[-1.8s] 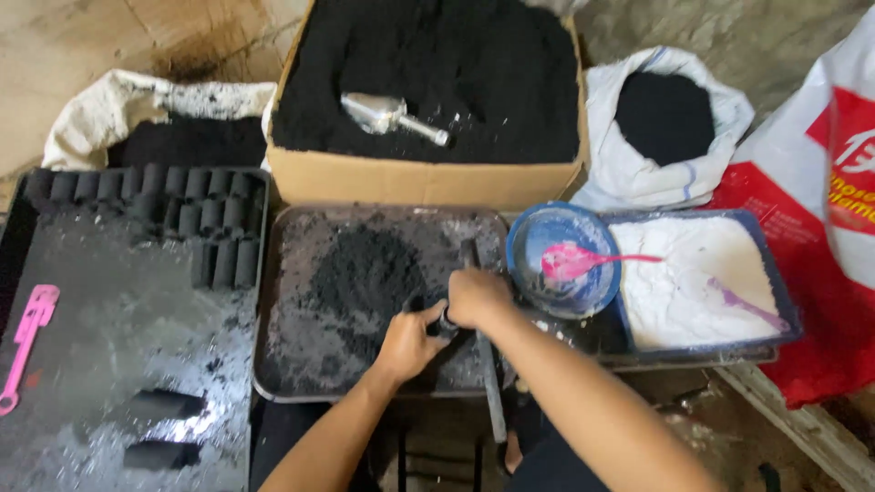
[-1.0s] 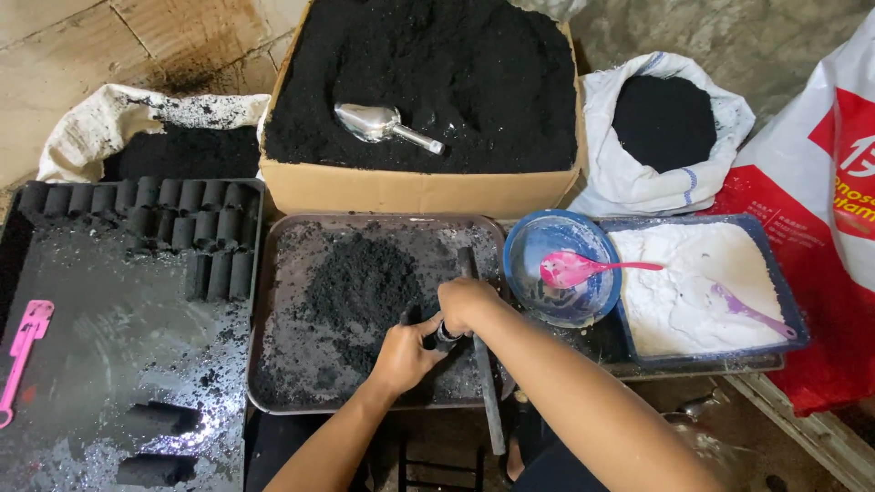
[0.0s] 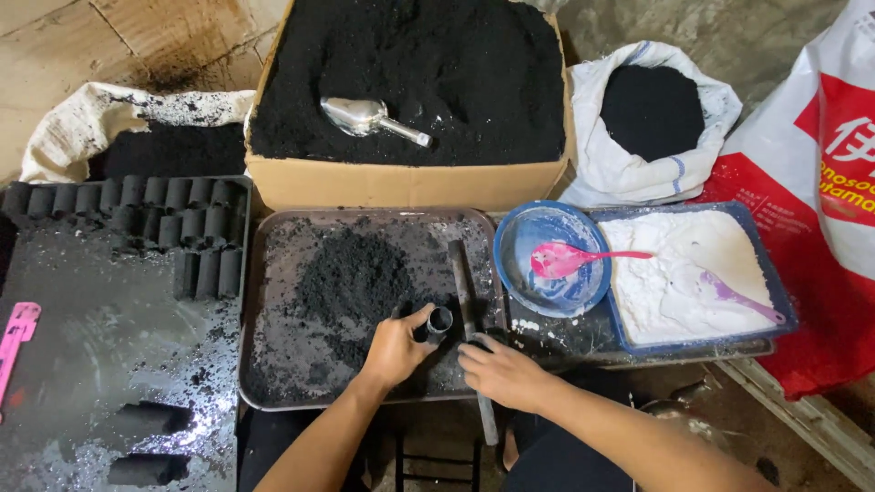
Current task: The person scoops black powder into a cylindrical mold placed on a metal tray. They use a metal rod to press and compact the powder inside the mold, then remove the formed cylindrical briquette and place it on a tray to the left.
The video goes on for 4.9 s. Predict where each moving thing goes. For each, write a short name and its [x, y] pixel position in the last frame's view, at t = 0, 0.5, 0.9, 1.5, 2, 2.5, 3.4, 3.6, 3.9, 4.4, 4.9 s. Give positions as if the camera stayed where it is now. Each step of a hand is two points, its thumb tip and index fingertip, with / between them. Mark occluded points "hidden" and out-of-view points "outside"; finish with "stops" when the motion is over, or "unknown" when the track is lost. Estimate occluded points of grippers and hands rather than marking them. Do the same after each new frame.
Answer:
gray metal rod: [472, 338] [500, 343] [583, 310] [513, 323] [496, 308] [496, 272] [500, 271] [509, 279] [509, 280] [484, 265] [467, 267]
right hand: [479, 378]/[473, 378] [501, 363]/[482, 343] [609, 288]/[577, 305] [520, 278]/[500, 333] [493, 266]/[481, 317] [488, 226]/[477, 274] [485, 232]/[480, 286] [492, 241]/[490, 296] [496, 237]/[491, 295] [457, 224]/[453, 273] [443, 227]/[447, 285]

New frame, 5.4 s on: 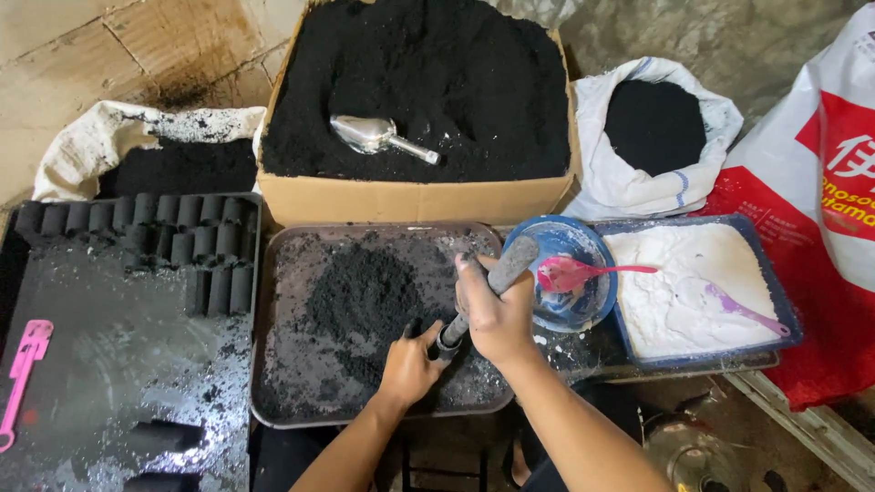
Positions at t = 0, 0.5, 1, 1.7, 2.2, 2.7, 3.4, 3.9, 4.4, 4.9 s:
gray metal rod: [487, 292] [494, 299] [502, 329] [474, 360] [478, 337] [481, 315] [500, 323] [509, 349] [494, 340] [490, 318]
right hand: [466, 256]/[470, 317] [470, 270]/[484, 317] [478, 292]/[482, 343] [438, 331]/[470, 379] [440, 315]/[473, 365] [446, 295]/[470, 341] [472, 294]/[484, 341] [481, 318]/[491, 371] [468, 307]/[475, 358] [463, 282]/[474, 338]

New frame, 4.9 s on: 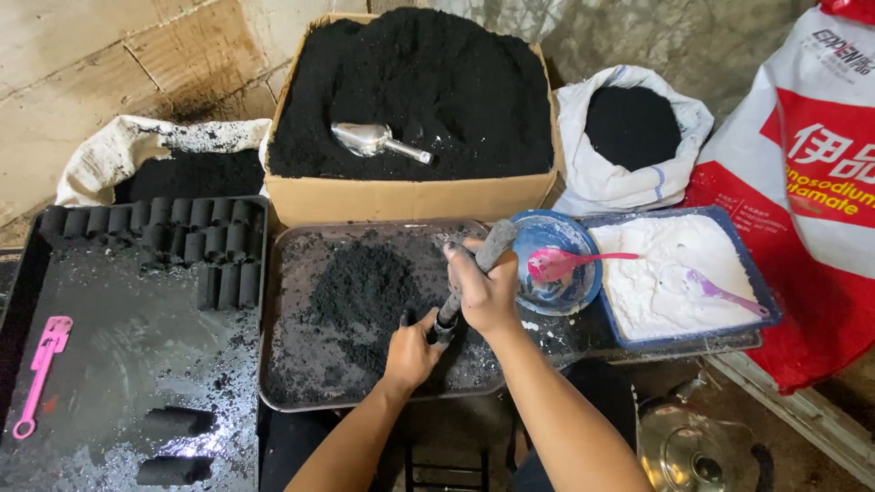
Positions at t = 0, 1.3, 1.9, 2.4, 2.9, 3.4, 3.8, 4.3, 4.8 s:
gray metal rod: [474, 275] [469, 268] [470, 270] [454, 273] [461, 272] [464, 268] [467, 265] stops
right hand: [450, 244]/[461, 294] [442, 243]/[457, 287] [438, 255]/[466, 292] [422, 256]/[449, 297] [430, 254]/[454, 295] [437, 253]/[468, 288] [440, 252]/[464, 285] [441, 253]/[463, 290] [444, 243]/[467, 284]

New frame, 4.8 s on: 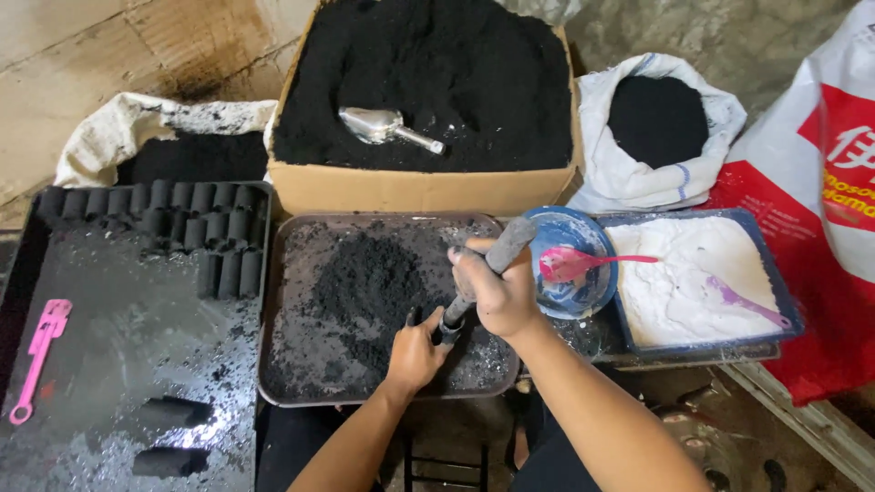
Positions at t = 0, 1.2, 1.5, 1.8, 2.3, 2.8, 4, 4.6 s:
gray metal rod: [485, 275] [476, 284] [498, 276] [505, 271] [484, 277] [473, 285] [473, 280] [480, 280]
right hand: [455, 250]/[478, 296] [445, 260]/[463, 305] [480, 253]/[494, 293] [486, 250]/[500, 288] [456, 262]/[470, 301] [440, 266]/[464, 308] [442, 268]/[461, 306] [451, 261]/[478, 304]

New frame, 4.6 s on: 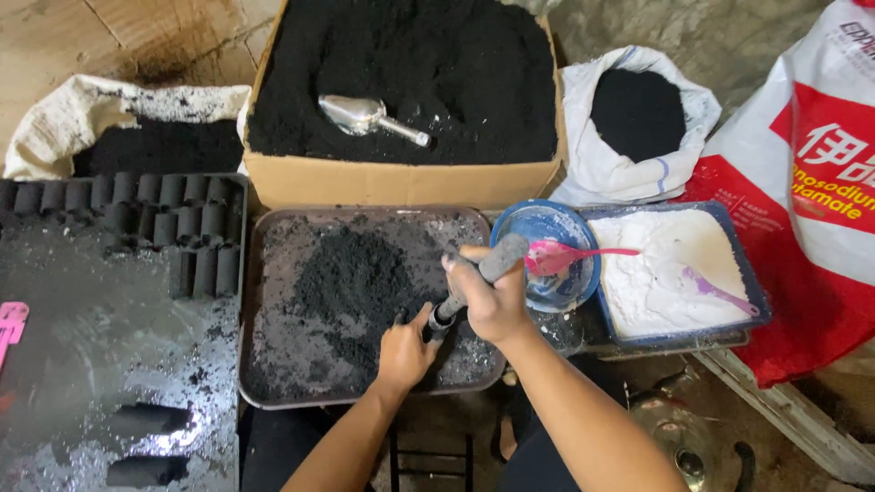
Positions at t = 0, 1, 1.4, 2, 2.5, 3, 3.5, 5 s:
gray metal rod: [477, 280] [479, 286] [481, 290] [510, 303] [494, 298] [490, 280] [492, 270] [486, 266]
right hand: [447, 262]/[475, 305] [443, 273]/[465, 310] [449, 282]/[470, 312] [477, 278]/[486, 300] [466, 274]/[478, 315] [458, 262]/[478, 305] [464, 250]/[483, 291] [458, 253]/[481, 279]

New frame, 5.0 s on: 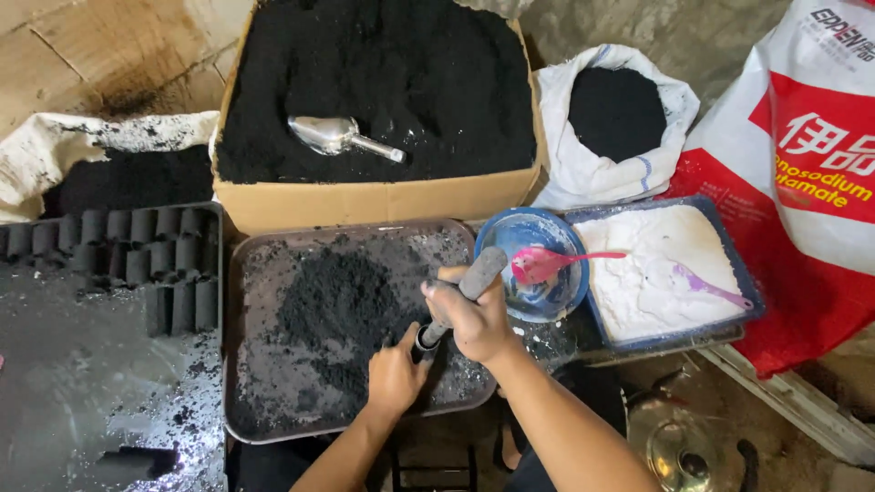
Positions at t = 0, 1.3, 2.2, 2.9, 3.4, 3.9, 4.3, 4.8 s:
gray metal rod: [459, 298] [422, 358] [440, 317] [480, 360] [480, 339] [473, 317] [445, 314] [486, 325]
left hand: [427, 360]/[415, 320] [429, 367]/[415, 340] [429, 356]/[414, 321] [429, 363]/[413, 333] stops
right hand: [429, 287]/[455, 312] [387, 349]/[419, 386] [403, 309]/[434, 340] [450, 338]/[468, 371] [457, 323]/[464, 322] [442, 303]/[452, 325] [408, 309]/[427, 342] [457, 300]/[470, 334]

